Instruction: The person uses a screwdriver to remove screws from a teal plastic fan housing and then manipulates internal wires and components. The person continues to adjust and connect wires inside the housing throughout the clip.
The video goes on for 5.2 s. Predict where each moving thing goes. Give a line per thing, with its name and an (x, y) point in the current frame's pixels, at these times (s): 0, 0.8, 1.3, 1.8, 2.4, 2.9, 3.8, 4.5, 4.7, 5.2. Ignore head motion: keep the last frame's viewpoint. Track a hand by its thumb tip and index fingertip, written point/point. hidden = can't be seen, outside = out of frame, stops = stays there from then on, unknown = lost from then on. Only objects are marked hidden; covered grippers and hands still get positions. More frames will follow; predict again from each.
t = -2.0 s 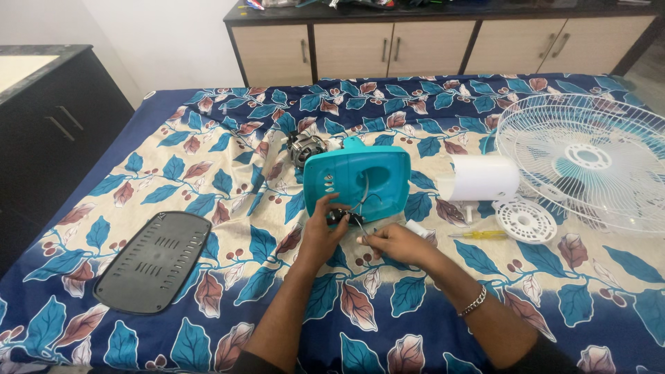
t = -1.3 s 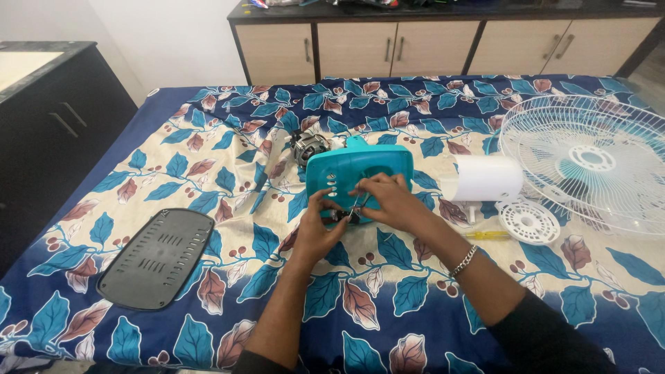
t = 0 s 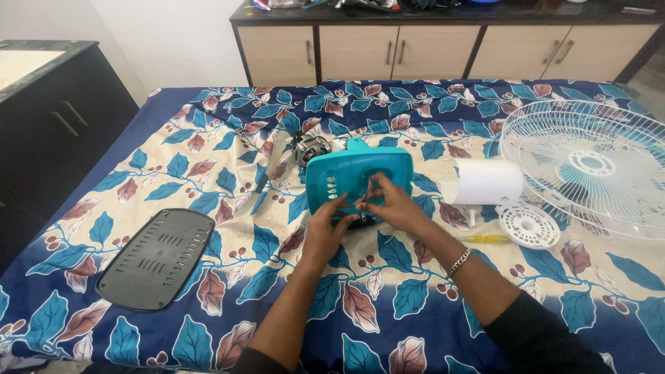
left hand: (352, 218)/(346, 195) (335, 202)/(336, 201) (344, 205)/(344, 215) (348, 212)/(349, 209) (343, 209)/(337, 204) (351, 204)/(350, 215) (350, 200)/(352, 223) (352, 209)/(343, 208) (347, 194)/(348, 217) (351, 212)/(350, 208)

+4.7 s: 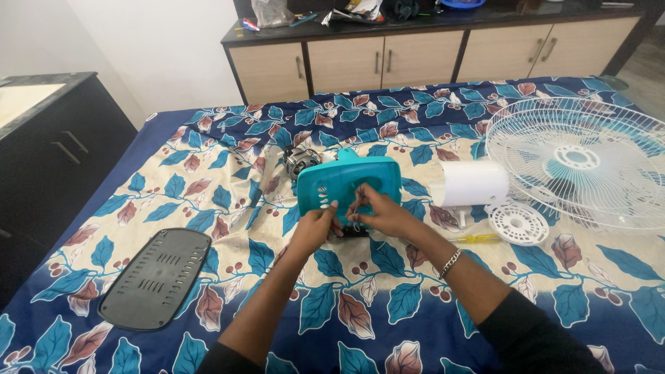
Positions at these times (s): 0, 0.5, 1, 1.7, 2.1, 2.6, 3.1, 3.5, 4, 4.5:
left hand: (335, 203)/(338, 226) (339, 220)/(338, 217) (333, 213)/(339, 228) (337, 222)/(333, 218) (335, 204)/(338, 224) (337, 221)/(338, 216) (339, 209)/(341, 220) (338, 214)/(339, 219) (337, 222)/(338, 215) (336, 215)/(341, 223)

